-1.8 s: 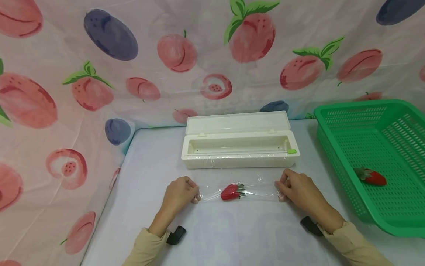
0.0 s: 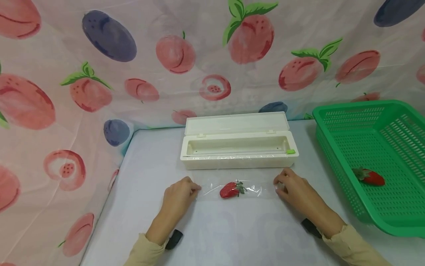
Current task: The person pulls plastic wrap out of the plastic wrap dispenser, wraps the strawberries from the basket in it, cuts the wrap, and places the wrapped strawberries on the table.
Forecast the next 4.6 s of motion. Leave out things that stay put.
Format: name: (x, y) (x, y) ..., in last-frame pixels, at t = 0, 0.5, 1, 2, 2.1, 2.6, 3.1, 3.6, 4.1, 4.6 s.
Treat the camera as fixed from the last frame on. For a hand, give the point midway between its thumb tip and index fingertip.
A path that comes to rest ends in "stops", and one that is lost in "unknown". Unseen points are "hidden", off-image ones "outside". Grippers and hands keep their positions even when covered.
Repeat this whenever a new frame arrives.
red strawberry: (231, 190) (231, 190) (231, 188) (231, 189) (231, 189) (231, 188) (230, 188) (230, 182) (229, 174) (229, 174)
clear plastic wrap sheet: (238, 187) (238, 187) (238, 186) (238, 186) (238, 186) (238, 185) (238, 185) (238, 180) (238, 175) (238, 174)
left hand: (199, 191) (202, 194) (203, 195) (201, 193) (201, 193) (201, 193) (199, 190) (197, 182) (197, 175) (196, 172)
right hand: (277, 188) (278, 190) (277, 193) (281, 194) (281, 194) (282, 193) (282, 187) (282, 179) (281, 171) (282, 171)

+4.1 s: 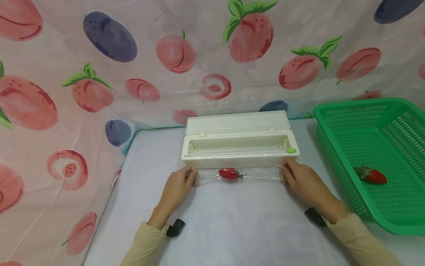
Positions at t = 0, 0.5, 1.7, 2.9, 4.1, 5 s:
left hand: (198, 174) (197, 172) (196, 173) (190, 169) (235, 159) (278, 152)
right hand: (282, 170) (283, 170) (282, 173) (287, 170) (286, 152) (286, 150)

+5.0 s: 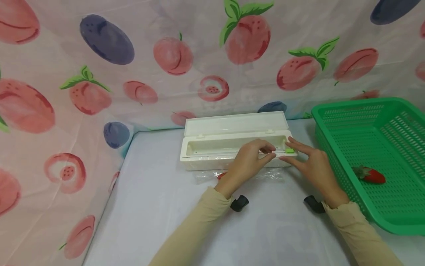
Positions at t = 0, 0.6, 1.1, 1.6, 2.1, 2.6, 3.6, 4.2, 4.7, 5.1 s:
green sliding cutter: (290, 150) (290, 150) (290, 151) (284, 150) (276, 152) (239, 152) (194, 155) (185, 156) stops
left hand: (276, 153) (293, 150) (292, 150) (285, 152) (276, 154) (242, 154) (195, 156) (186, 157) (186, 155) (188, 168)

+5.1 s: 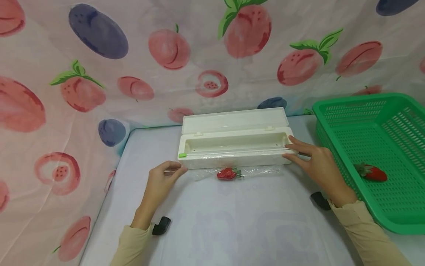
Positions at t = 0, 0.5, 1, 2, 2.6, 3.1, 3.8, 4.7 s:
red strawberry: (228, 174) (228, 174) (230, 173) (231, 192) (231, 192) (236, 195) (233, 188) (237, 190)
clear plastic wrap sheet: (238, 173) (238, 174) (238, 172) (240, 184) (240, 183) (245, 187) (243, 180) (243, 184)
left hand: (186, 167) (199, 172) (197, 170) (197, 174) (191, 164) (240, 202) (236, 191) (240, 185)
right hand: (287, 150) (287, 150) (289, 155) (285, 170) (284, 169) (285, 170) (287, 166) (250, 186)

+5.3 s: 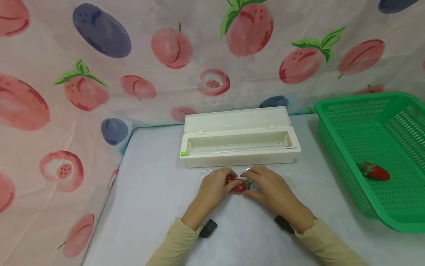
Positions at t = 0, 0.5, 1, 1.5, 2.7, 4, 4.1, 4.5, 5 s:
clear plastic wrap sheet: (243, 180) (241, 185) (239, 185) (239, 185) (239, 181) (236, 188) (236, 187) (237, 186) (241, 183)
left hand: (240, 180) (238, 184) (236, 188) (236, 188) (227, 180) (238, 184) (238, 183) (239, 181) (241, 178)
right hand: (244, 186) (240, 189) (242, 186) (241, 186) (244, 178) (242, 179) (243, 175) (251, 170) (252, 162)

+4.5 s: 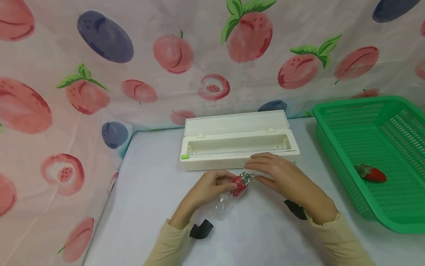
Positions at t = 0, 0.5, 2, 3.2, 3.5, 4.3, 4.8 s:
red strawberry: (240, 185) (245, 182) (246, 174) (238, 166) (239, 171) (235, 181) (234, 176)
clear plastic wrap sheet: (237, 188) (242, 186) (245, 182) (242, 176) (245, 179) (240, 180) (236, 175)
left hand: (239, 184) (242, 181) (242, 171) (238, 167) (237, 167) (241, 182) (237, 175)
right hand: (251, 173) (252, 164) (245, 175) (240, 174) (240, 178) (242, 182) (247, 164)

